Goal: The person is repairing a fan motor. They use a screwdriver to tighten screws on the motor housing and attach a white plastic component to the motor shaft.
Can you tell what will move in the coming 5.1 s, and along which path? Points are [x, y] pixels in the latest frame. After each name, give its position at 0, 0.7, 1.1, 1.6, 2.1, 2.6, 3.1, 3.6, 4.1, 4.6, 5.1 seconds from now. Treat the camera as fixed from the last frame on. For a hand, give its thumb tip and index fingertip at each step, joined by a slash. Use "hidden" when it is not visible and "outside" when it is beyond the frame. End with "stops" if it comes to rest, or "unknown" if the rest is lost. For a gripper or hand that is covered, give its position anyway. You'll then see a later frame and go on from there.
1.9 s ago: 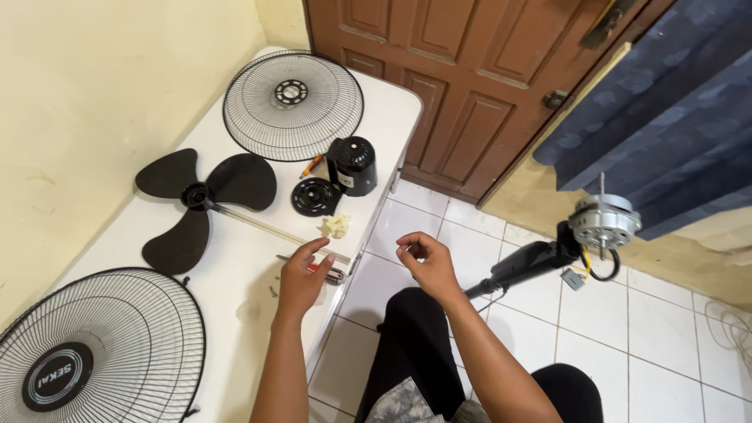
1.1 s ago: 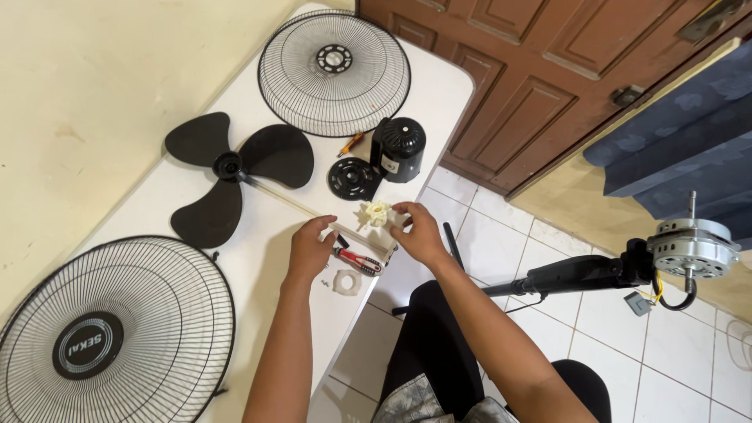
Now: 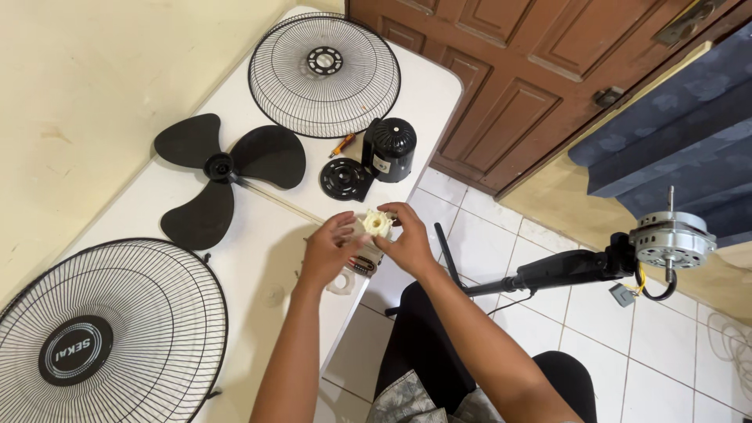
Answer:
white plastic gearbox: [376, 223] [294, 270] [288, 287] [293, 291] [287, 300] [292, 298] [285, 301] stops
red-handled screwdriver: [358, 264] [358, 264] [358, 264] [338, 255] [339, 253] [340, 262] [325, 275] [314, 261] [314, 261] [321, 274] [321, 271]
left hand: [366, 237]/[353, 214] [311, 275]/[289, 257] [298, 295]/[281, 278] [289, 301]/[284, 284] [282, 310]/[278, 291] [287, 309]/[281, 290] [280, 313]/[279, 291] [274, 314]/[276, 292] [272, 315]/[275, 293] [281, 318]/[273, 294] [273, 316]/[280, 289]
right hand: [376, 236]/[380, 209] [353, 262]/[348, 249] [330, 270]/[323, 261] [347, 259]/[347, 243] [343, 258]/[346, 250] [342, 276]/[341, 261] [329, 283]/[331, 275] [322, 269]/[318, 262] [320, 272]/[318, 262] [326, 289]/[331, 278] [322, 281]/[327, 276]

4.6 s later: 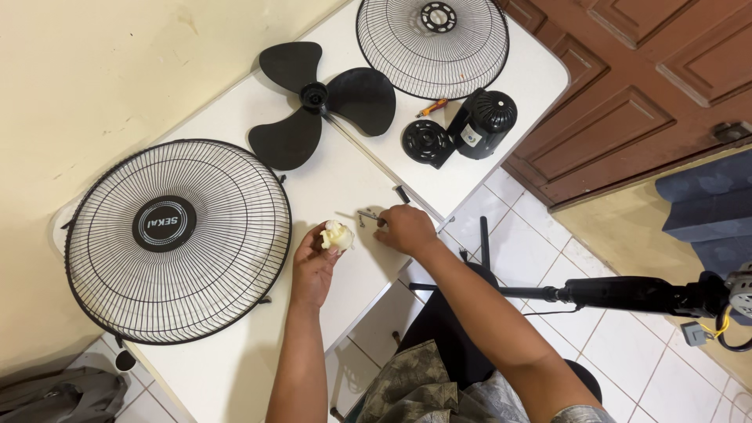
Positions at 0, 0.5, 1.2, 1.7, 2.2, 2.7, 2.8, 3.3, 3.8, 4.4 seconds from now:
white plastic gearbox: [337, 236] [342, 233] [390, 232] [471, 231] [582, 264] [632, 295] [639, 305] [660, 349] [690, 373] [713, 385]
red-handled screwdriver: [380, 220] [384, 217] [459, 232] [571, 271] [692, 346] outside outside outside outside outside
small metal screw: hidden hidden [417, 231] [498, 250] hidden hidden hidden hidden hidden hidden
left hand: [334, 247]/[330, 224] [331, 241]/[341, 220] [378, 237]/[389, 212] [465, 235]/[474, 220] [568, 256]/[587, 261] [617, 284]/[642, 293] [622, 293]/[647, 302] [640, 328]/[656, 348] [672, 354]/[666, 375] [685, 369]/[674, 358]
right hand: [378, 237]/[384, 229] [377, 227]/[382, 225] [422, 229]/[423, 231] [507, 250]/[507, 251] [583, 307]/[585, 300] [642, 339]/[641, 334] [652, 342]/[661, 345] [664, 377]/[677, 351] [678, 390]/[694, 376] [699, 397]/[735, 394]

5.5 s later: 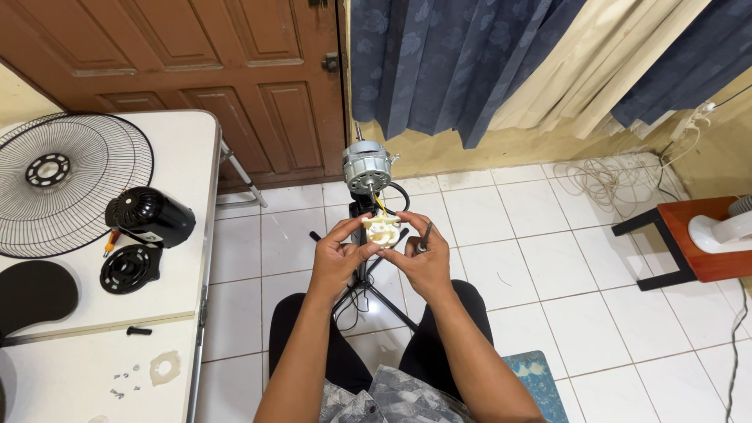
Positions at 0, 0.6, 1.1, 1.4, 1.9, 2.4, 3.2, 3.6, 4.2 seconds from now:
white plastic gearbox: [382, 229] [380, 214] [378, 205] [376, 199] [377, 195] [380, 200] [377, 205] [378, 203] [379, 196]
red-handled screwdriver: [422, 246] [414, 235] [408, 228] [405, 221] [407, 217] [411, 223] [405, 229] [405, 228] [411, 219]
left hand: [374, 247]/[369, 219] [368, 224]/[362, 207] [361, 210]/[358, 201] [341, 183]/[339, 178] [361, 150]/[358, 147] [364, 161]/[365, 158] [360, 166]/[360, 167] [359, 165]/[358, 166] [354, 158]/[347, 147]
right hand: [380, 251]/[397, 214] [374, 238]/[397, 196] [370, 222]/[389, 196] [369, 216]/[388, 189] [372, 211]/[388, 191] [374, 217]/[390, 194] [372, 223]/[389, 198] [370, 218]/[392, 192] [375, 218]/[396, 185]

